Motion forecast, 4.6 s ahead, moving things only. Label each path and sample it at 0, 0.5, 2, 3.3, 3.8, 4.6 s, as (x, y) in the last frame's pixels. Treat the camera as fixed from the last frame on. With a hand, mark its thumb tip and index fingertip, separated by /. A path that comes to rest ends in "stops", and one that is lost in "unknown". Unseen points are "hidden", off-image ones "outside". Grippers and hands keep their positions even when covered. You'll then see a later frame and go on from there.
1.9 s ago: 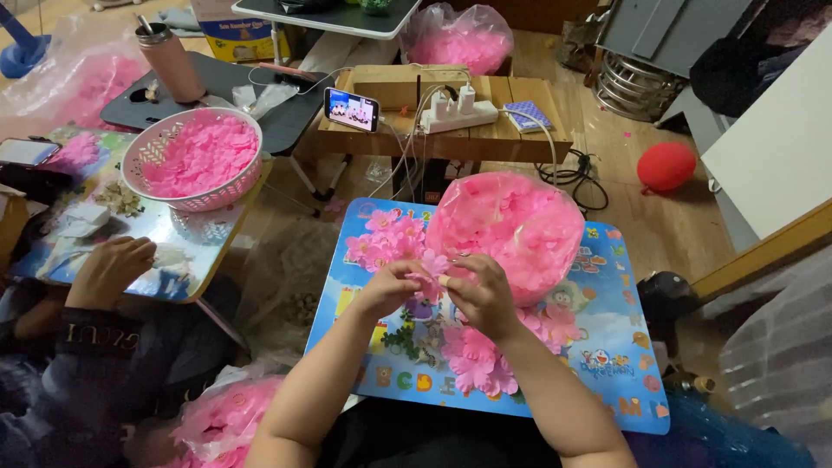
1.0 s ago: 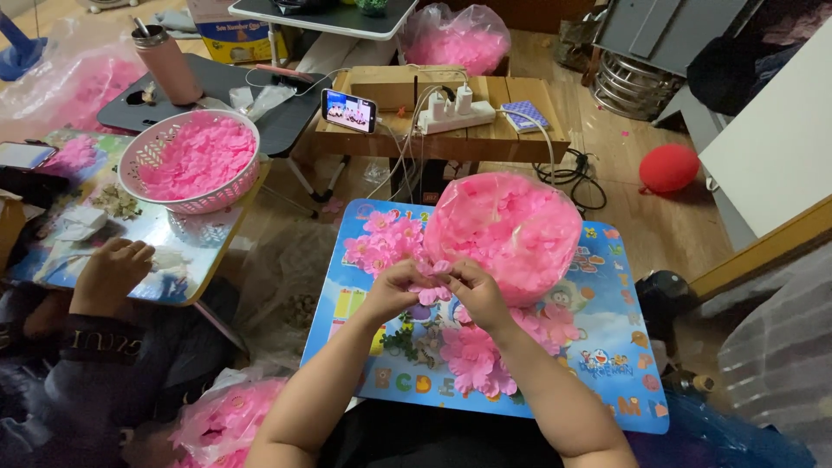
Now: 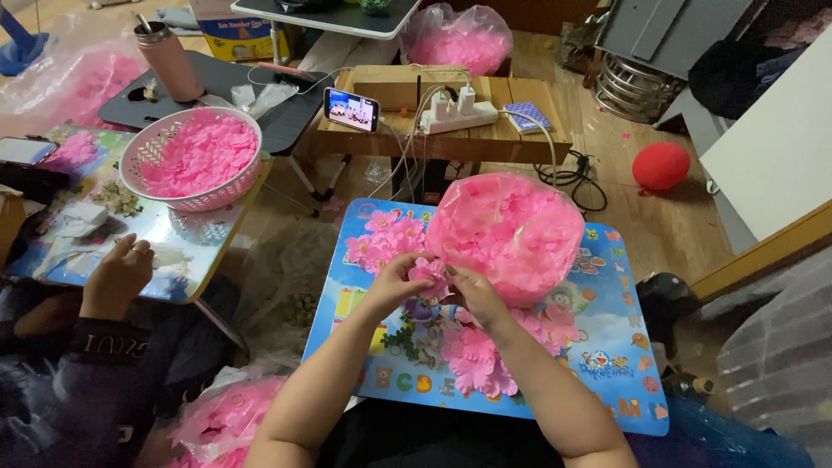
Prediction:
pink fabric flower: (429, 276) (431, 274) (436, 278) (434, 287) (428, 293) (429, 302)
left hand: (437, 288)/(434, 257) (440, 291)/(435, 259) (418, 265)/(423, 261) (424, 280)/(430, 276) (431, 290)/(427, 274) (428, 300)/(428, 292)
right hand: (451, 272)/(439, 271) (432, 287)/(437, 277) (440, 285)/(442, 267) (441, 294)/(442, 290) (437, 296)/(434, 299) (442, 304)/(437, 306)

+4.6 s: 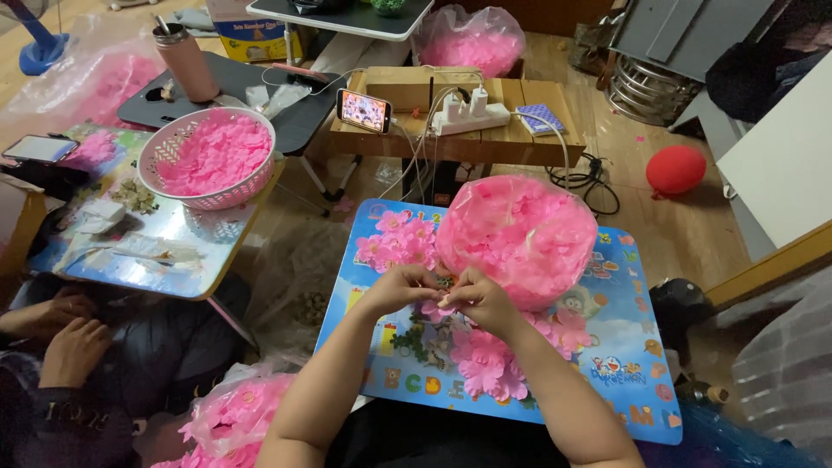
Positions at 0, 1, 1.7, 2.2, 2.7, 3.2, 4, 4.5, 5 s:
pink fabric flower: (438, 303) (435, 305) (436, 307) (438, 304) (437, 304) (435, 305) (437, 283) (441, 289) (461, 292)
left hand: (437, 301)/(437, 293) (436, 301)/(433, 295) (436, 308)/(434, 298) (439, 298)/(434, 297) (439, 301)/(436, 294) (435, 295)/(432, 296) (430, 277)/(431, 275) (439, 290)/(438, 280) (449, 300)/(454, 296)
right hand: (451, 305)/(446, 308) (444, 308)/(440, 310) (450, 310)/(441, 314) (449, 306)/(444, 310) (453, 306)/(445, 308) (451, 308)/(443, 309) (444, 299)/(457, 280) (445, 294)/(459, 288) (464, 283)/(459, 302)

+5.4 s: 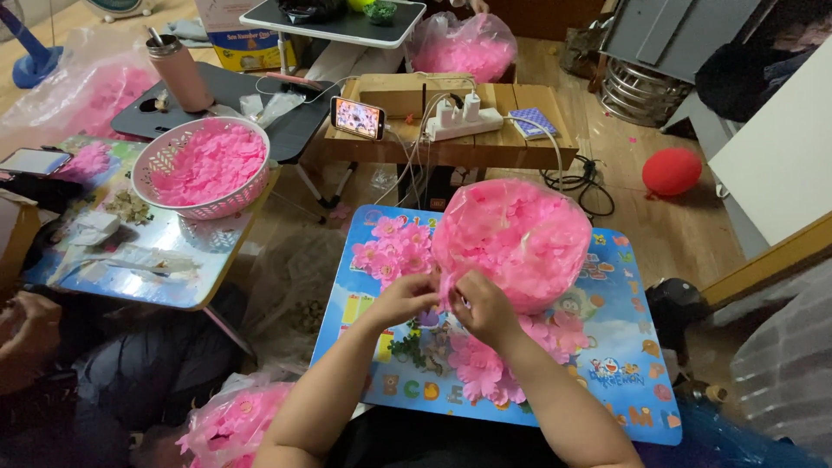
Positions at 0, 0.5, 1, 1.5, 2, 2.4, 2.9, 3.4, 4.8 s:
left hand: (441, 300)/(439, 297) (440, 302)/(440, 293) (433, 291)/(433, 300) (448, 306)/(441, 296) (432, 286)/(429, 294) (437, 304)/(434, 304) (441, 301)/(439, 296) (431, 302)/(429, 303) (431, 305)/(434, 304)

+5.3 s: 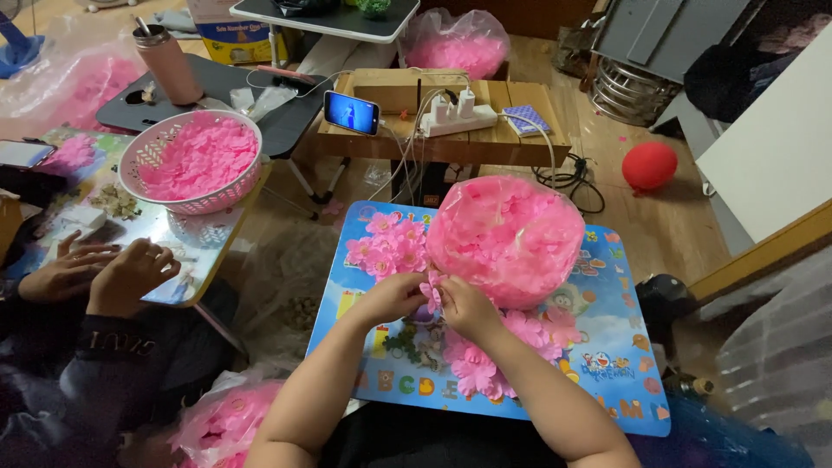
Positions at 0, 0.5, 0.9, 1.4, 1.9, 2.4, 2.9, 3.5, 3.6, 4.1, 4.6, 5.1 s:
pink fabric flower: (432, 290) (439, 286) (443, 287) (438, 279) (435, 271) (374, 231) (372, 239) hidden hidden hidden hidden hidden
bunch of pink fabric flowers: (389, 244) (389, 244) (389, 244) (389, 244) (389, 244) (389, 244) (389, 244) (396, 247) (394, 251) (351, 235) (164, 328) (109, 414)
clear plastic bag of pink flowers: (224, 421) (224, 421) (224, 421) (224, 421) (224, 421) (224, 421) (224, 421) (224, 421) (224, 421) (224, 421) (224, 421) (238, 454)
left hand: (427, 303)/(433, 290) (431, 296)/(428, 288) (433, 293)/(432, 286) (442, 309)/(439, 269) (425, 279)/(429, 267) (361, 237)/(360, 234) (375, 247)/(362, 242) (408, 274)/(412, 245) (395, 271)/(404, 250) (361, 227)/(358, 223) (213, 313)/(243, 278) (186, 385)/(193, 359)
right hand: (436, 291)/(440, 301) (452, 300)/(447, 303) (453, 300)/(438, 294) (448, 279)/(439, 290) (440, 278)/(452, 262) (459, 272)/(459, 258) (457, 270)/(458, 258) (454, 274)/(458, 259) (453, 274)/(457, 259) (445, 277)/(447, 261) (383, 357)/(373, 340) (289, 440)/(267, 388)

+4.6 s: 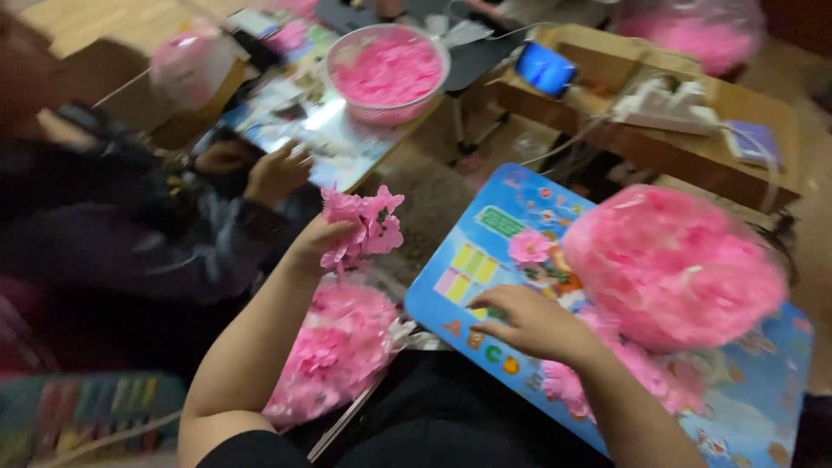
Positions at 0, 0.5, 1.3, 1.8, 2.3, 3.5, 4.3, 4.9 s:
bunch of pink fabric flowers: (361, 225) (293, 277) (333, 355) hidden hidden hidden hidden hidden
pink fabric flower: (529, 246) (529, 246) (529, 246) (529, 246) (495, 221) hidden hidden hidden
clear plastic bag of pink flowers: (333, 348) (326, 352) (299, 379) (331, 374) (355, 349) (313, 355) (390, 311) (390, 311)
pile of flat pink fabric petals: (611, 371) (611, 371) (611, 371) (611, 371) (611, 371) (611, 371) (611, 371) (594, 358)
left hand: (352, 229)/(380, 207) (309, 279)/(318, 260) (339, 377)/(341, 336) (431, 283)/(434, 276) (486, 232)/(496, 220) (349, 337)/(348, 338) (441, 319)/(447, 304) (548, 284)/(534, 256)
right hand: (480, 328)/(474, 309) (359, 361)/(354, 310) (359, 327)/(356, 327) (366, 307)/(360, 311) (381, 296)/(375, 294) (376, 313)/(372, 309) (601, 405)/(614, 397) (534, 396)/(599, 350)

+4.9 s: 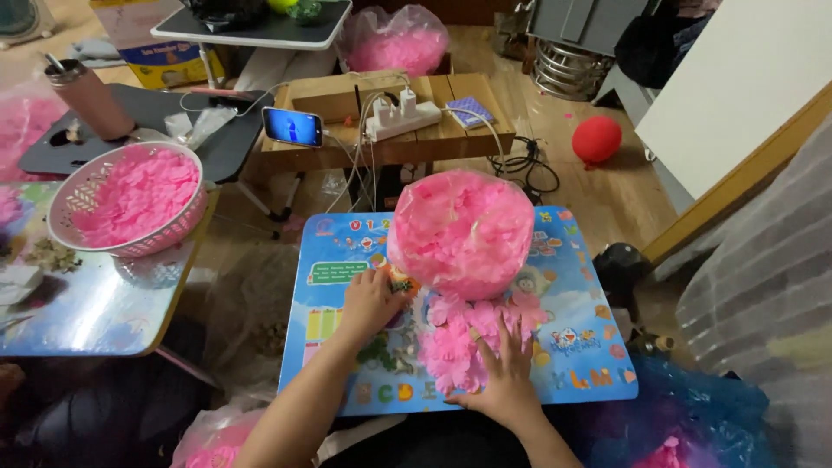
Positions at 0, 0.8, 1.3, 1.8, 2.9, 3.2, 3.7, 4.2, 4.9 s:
left hand: (409, 294)/(386, 276) (395, 279)/(387, 276) (392, 286)/(392, 269) (374, 294)/(370, 287) (413, 283)/(409, 279) (409, 281)/(403, 278) (400, 281)/(403, 270) (398, 288)/(400, 278) (434, 317)/(430, 306)
right hand: (446, 400)/(470, 329) (424, 369)/(456, 317) (442, 362)/(471, 324) (725, 356)/(729, 349) (693, 420)/(731, 406) (703, 416)/(742, 406) (585, 382)/(635, 352) (561, 380)/(610, 348) (561, 376)/(609, 352)

